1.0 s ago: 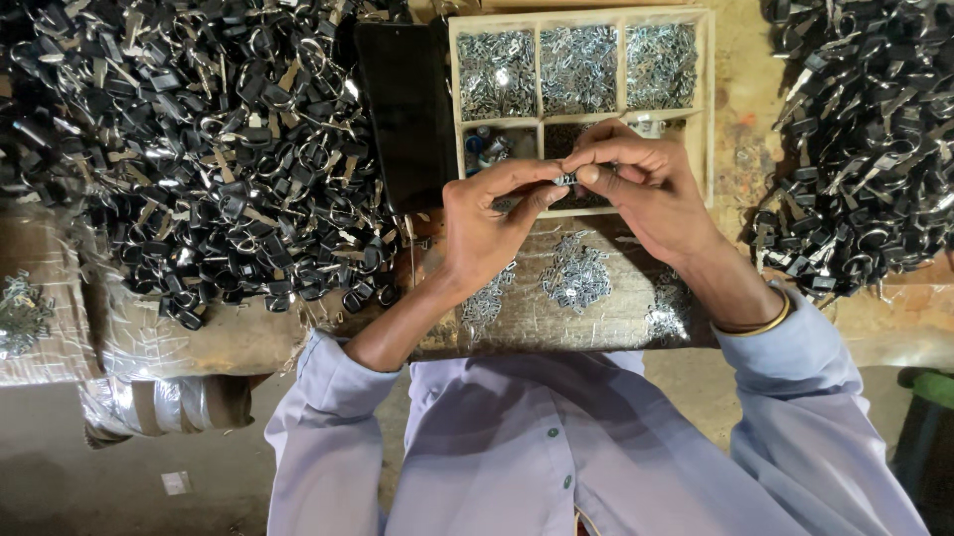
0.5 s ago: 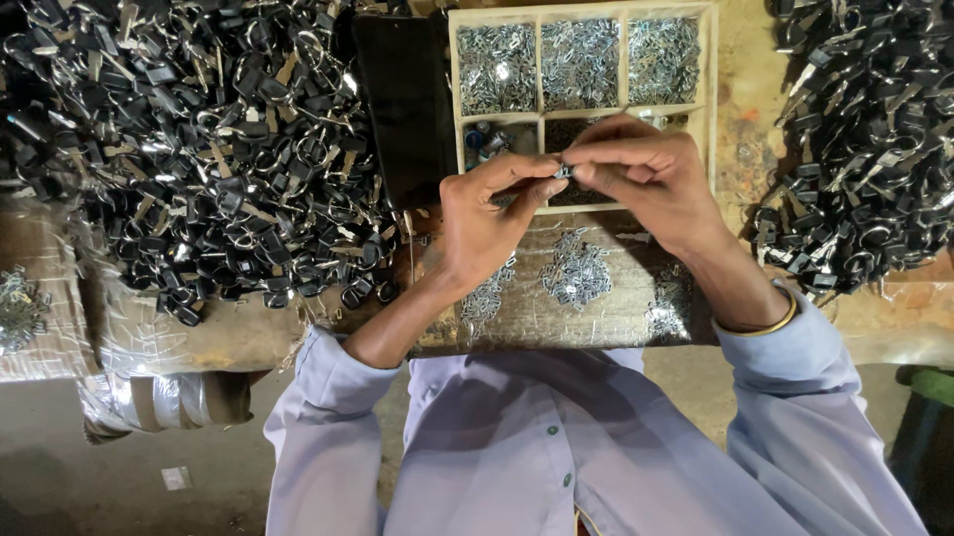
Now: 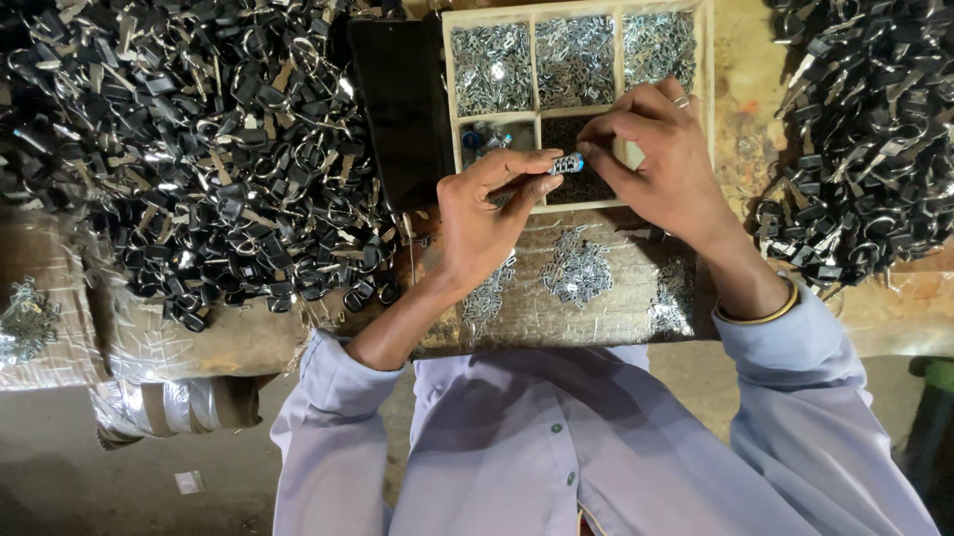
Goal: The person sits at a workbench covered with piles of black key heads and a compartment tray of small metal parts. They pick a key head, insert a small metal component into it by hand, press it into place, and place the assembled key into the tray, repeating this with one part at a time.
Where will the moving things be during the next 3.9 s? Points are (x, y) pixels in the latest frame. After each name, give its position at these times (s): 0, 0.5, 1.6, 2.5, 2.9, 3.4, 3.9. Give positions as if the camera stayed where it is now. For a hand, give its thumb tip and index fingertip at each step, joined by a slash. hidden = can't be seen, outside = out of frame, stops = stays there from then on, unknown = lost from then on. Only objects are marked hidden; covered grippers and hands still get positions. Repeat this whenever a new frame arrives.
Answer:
small metal lock cylinder with blue end: (566, 164) (570, 159) (568, 159) (553, 178) (557, 252) (551, 402) (544, 391)
left hand: (548, 179)/(550, 161) (548, 176)/(554, 156) (549, 175)/(551, 158) (536, 195)/(536, 179) (538, 267)/(532, 253) (545, 408)/(539, 391) (541, 402)/(536, 385)
right hand: (589, 157)/(594, 142) (594, 135)/(605, 132) (592, 150)/(587, 136) (630, 178)/(625, 162) (653, 302)/(657, 286) (618, 403)/(644, 371) (619, 406)/(613, 397)

